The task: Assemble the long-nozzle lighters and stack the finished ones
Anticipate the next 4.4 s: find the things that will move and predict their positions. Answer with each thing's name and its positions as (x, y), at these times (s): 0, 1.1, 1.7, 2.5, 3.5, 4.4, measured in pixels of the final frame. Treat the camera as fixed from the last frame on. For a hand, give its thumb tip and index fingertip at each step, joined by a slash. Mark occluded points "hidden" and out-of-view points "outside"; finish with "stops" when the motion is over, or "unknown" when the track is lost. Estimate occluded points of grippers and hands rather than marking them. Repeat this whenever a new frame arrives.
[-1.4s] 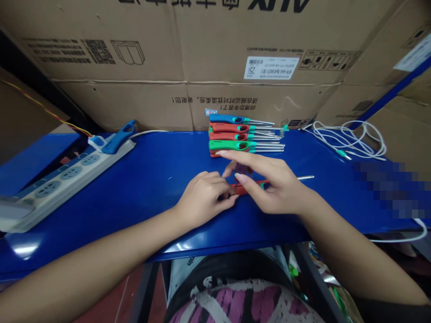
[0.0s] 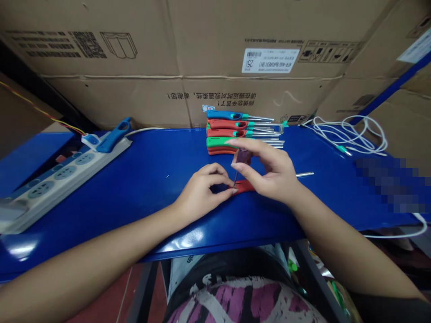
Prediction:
right hand: (237, 165)/(227, 144) (234, 166)/(227, 147) (232, 170)/(226, 151) (237, 164)/(225, 151) (235, 166)/(230, 158) (239, 161)/(224, 151)

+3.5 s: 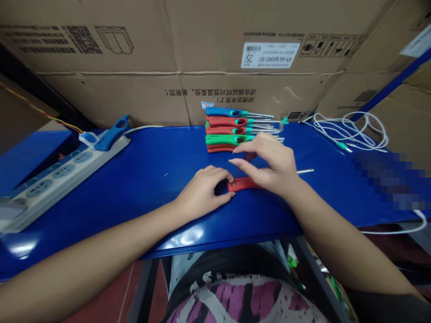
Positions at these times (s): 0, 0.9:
right hand: (233, 163)/(229, 155) (238, 158)/(223, 148)

